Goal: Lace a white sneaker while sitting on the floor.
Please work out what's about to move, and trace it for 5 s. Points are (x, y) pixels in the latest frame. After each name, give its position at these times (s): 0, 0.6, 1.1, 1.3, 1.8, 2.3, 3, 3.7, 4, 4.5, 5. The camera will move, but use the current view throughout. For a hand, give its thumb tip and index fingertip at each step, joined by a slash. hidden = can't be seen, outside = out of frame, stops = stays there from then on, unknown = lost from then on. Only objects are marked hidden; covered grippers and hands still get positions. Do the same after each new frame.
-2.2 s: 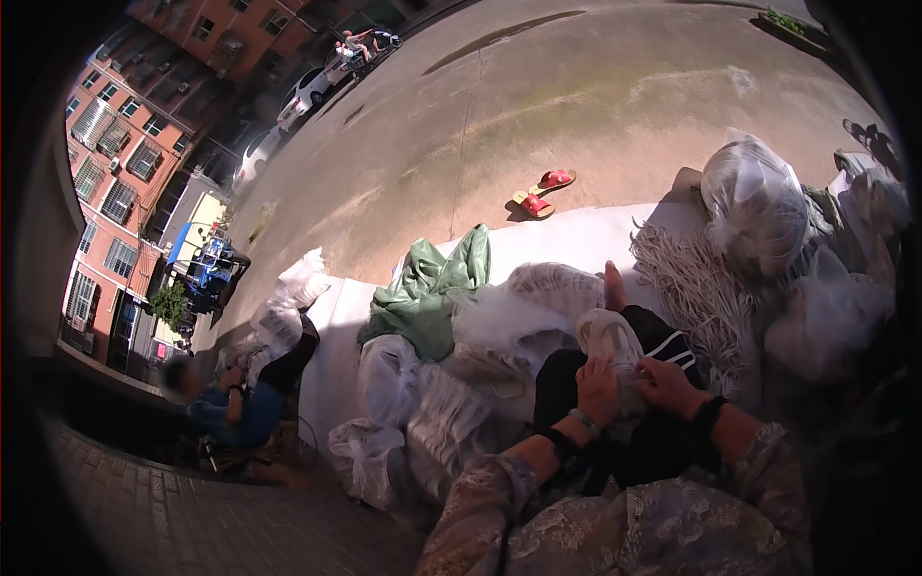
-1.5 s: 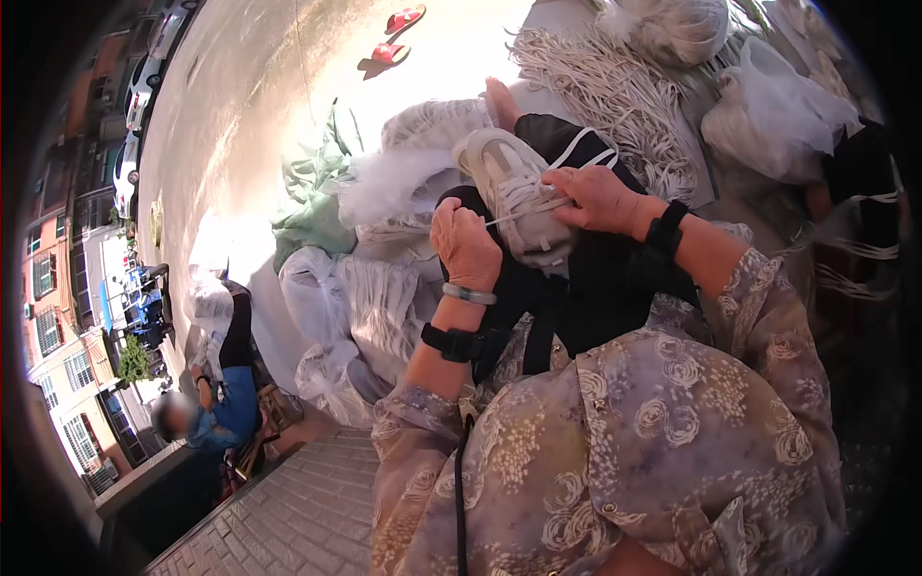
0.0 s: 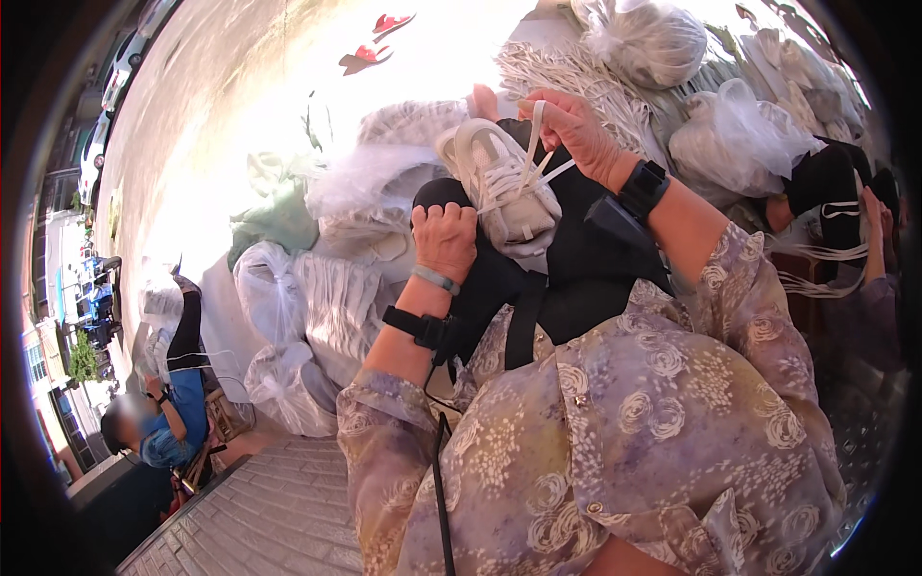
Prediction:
white shoelace: (519, 181) (490, 205) (492, 203) (498, 200) (505, 197) stops
left hand: (462, 227)/(466, 225) (309, 316)/(310, 311) (299, 355)/(300, 353) (307, 350)/(308, 349) (263, 337)/(262, 343) (306, 291)/(309, 304) (516, 235)/(515, 210) (512, 235)/(512, 196) (515, 239)/(512, 205) (329, 239)/(339, 239) (474, 214)/(475, 216)
right hand: (525, 106)/(522, 120) (522, 200)/(496, 194) (548, 187)/(524, 178) (566, 191)/(561, 192) (700, 102)/(698, 97) (691, 69)/(699, 87) (548, 186)/(550, 191) (538, 184)/(542, 182) (539, 183)/(542, 180) (539, 185)/(540, 175) (541, 200)/(550, 197)

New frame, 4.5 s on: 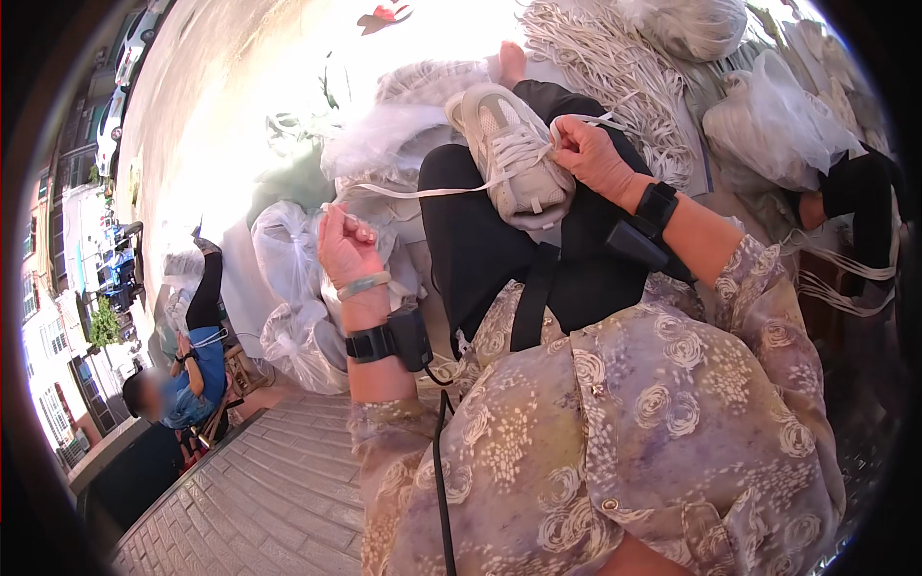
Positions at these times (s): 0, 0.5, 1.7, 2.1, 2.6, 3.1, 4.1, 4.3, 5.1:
white sneaker: (514, 154) (510, 151) (503, 143) (502, 143) (503, 139) (507, 154) (509, 155) (515, 150) (502, 143)
white shoelace: (516, 161) (517, 159) (508, 148) (505, 148) (507, 146) (527, 164) (524, 168) (534, 163) (527, 144)
left hand: (333, 206)/(344, 206) (484, 181)/(485, 182) (514, 183)/(495, 174) (514, 194)/(502, 187) (502, 179)/(499, 168) (507, 193)/(501, 175) (482, 178)/(482, 172) (507, 172)/(505, 163) (527, 169)/(525, 165)
right hand: (555, 153)/(556, 143) (555, 169)/(564, 167) (536, 175)/(522, 166) (520, 177)/(511, 168) (513, 176)/(516, 174) (736, 208)/(741, 209) (609, 191)/(615, 188) (569, 175)/(578, 171) (542, 175)/(552, 160)

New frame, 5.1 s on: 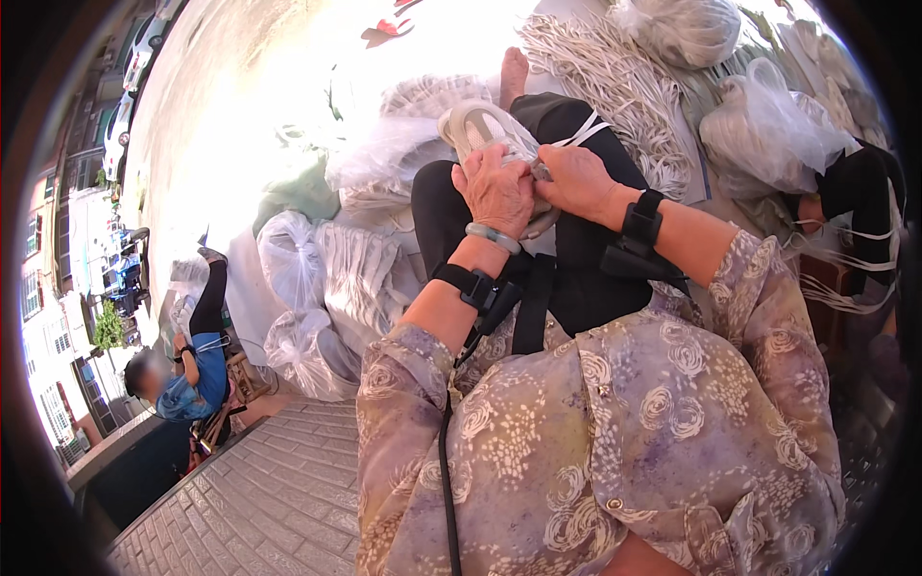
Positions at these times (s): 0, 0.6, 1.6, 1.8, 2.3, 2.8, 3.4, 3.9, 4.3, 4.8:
white shoelace: (524, 153) (529, 154) (514, 174) (515, 172) (515, 175) (516, 174) (519, 176) (518, 174) (515, 167) (516, 165)
left hand: (525, 177)/(523, 173) (536, 176)/(529, 169) (423, 245)/(414, 236) (472, 216)/(465, 201) (478, 220)/(475, 216) (460, 238)/(455, 238) (378, 301)/(378, 299) (490, 250)/(493, 262) (531, 203)/(538, 187) (529, 204)/(534, 171)
right hand: (540, 183)/(550, 168) (547, 172)/(551, 171) (548, 154)/(547, 148) (545, 147)/(543, 149) (552, 147)/(551, 150) (606, 169)/(604, 157) (722, 158)/(727, 157) (599, 197)/(602, 213) (560, 155)/(561, 169) (560, 157)/(551, 161)

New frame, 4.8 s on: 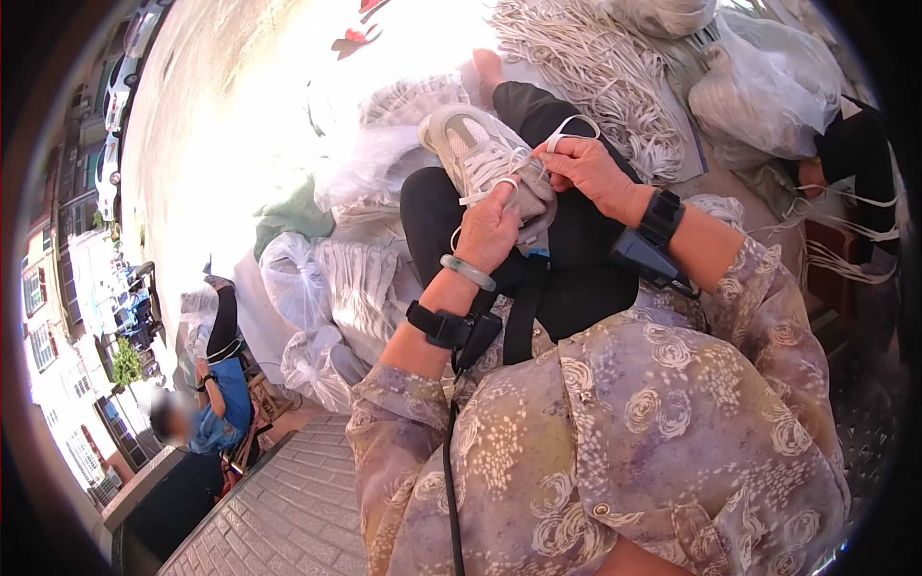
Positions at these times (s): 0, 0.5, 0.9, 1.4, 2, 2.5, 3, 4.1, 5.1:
white sneaker: (488, 167) (487, 168) (487, 167) (490, 172) (479, 171) (473, 175) (469, 177) (485, 161) (481, 163)
left hand: (514, 209)/(515, 174) (514, 211)/(517, 176) (513, 212)/(517, 177) (415, 209)/(428, 198) (439, 205)/(456, 198) (455, 206)/(458, 202) (468, 214)/(479, 212) (475, 187)/(482, 198) (479, 193)/(478, 197)
right hand: (539, 158)/(531, 163) (537, 156)/(537, 161) (540, 160)/(540, 160) (529, 165)/(535, 161) (495, 242)/(504, 245) (478, 246)/(504, 252) (492, 256)/(521, 254) (516, 207)/(516, 217) (506, 200)/(496, 203)

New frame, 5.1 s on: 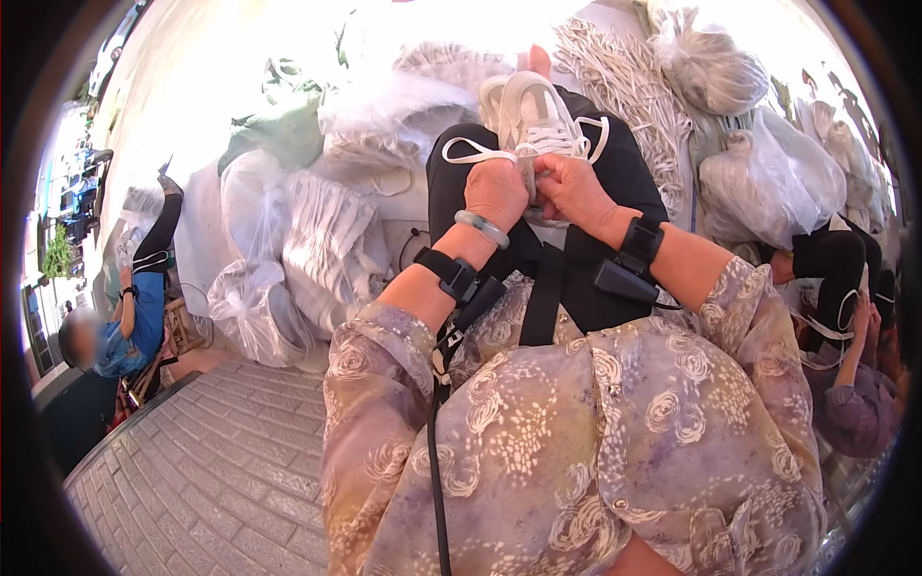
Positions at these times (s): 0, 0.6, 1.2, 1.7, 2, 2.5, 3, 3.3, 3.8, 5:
white sneaker: (537, 140) (539, 140) (545, 143) (551, 150) (549, 146) (547, 146) (537, 146) (520, 131) (525, 123) (549, 144)
white shoelace: (545, 143) (543, 143) (546, 144) (554, 153) (549, 149) (549, 143) (544, 147) (541, 130) (555, 127) (537, 154)
left hand: (520, 167)/(514, 171) (526, 165)/(514, 173) (509, 150)/(511, 163) (505, 164)/(507, 170) (528, 199)/(516, 176) (526, 178)/(514, 163) (517, 166)/(508, 156) (569, 173)/(565, 160) (578, 159)/(576, 146) (439, 226)/(438, 221)
right hand: (544, 183)/(532, 183) (538, 183)/(531, 186) (562, 199)/(563, 195) (675, 232)/(679, 234) (594, 190)/(604, 182) (573, 171)/(588, 162) (582, 179)/(590, 153) (574, 171)/(585, 145) (584, 163)/(594, 161) (576, 174)/(579, 157)

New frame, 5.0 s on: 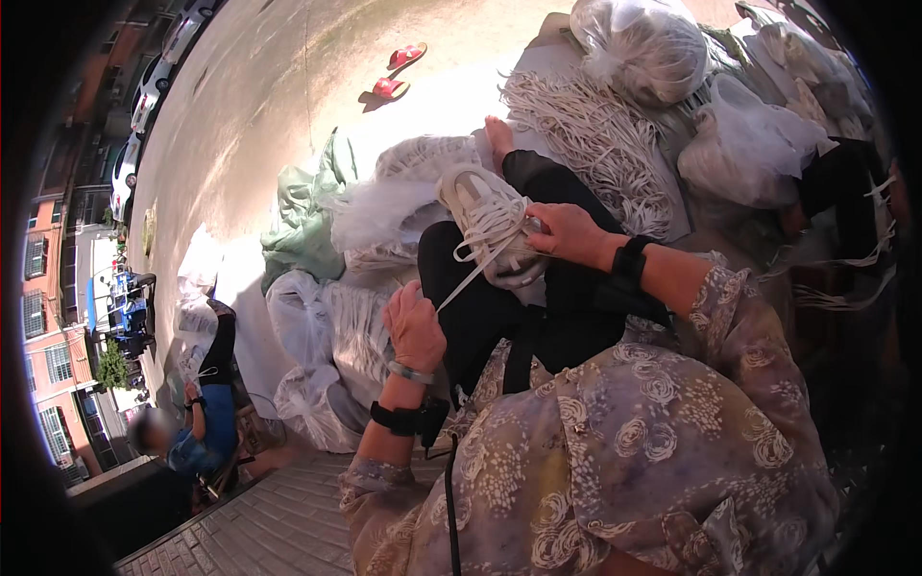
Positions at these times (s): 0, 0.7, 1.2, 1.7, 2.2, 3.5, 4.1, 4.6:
left hand: (436, 314)/(434, 311) (461, 255)/(453, 228) (468, 265)/(466, 248) (474, 239)/(470, 227) (470, 247)/(470, 242) (470, 299)/(469, 300) (464, 277)/(463, 283) (455, 259)/(458, 262)
right hand: (533, 236)/(534, 219) (526, 212)/(522, 195) (534, 222)/(529, 208) (520, 229)/(520, 219) (522, 228)/(523, 225) (558, 216)/(564, 214) (540, 186)/(543, 186) (542, 207)/(557, 211)

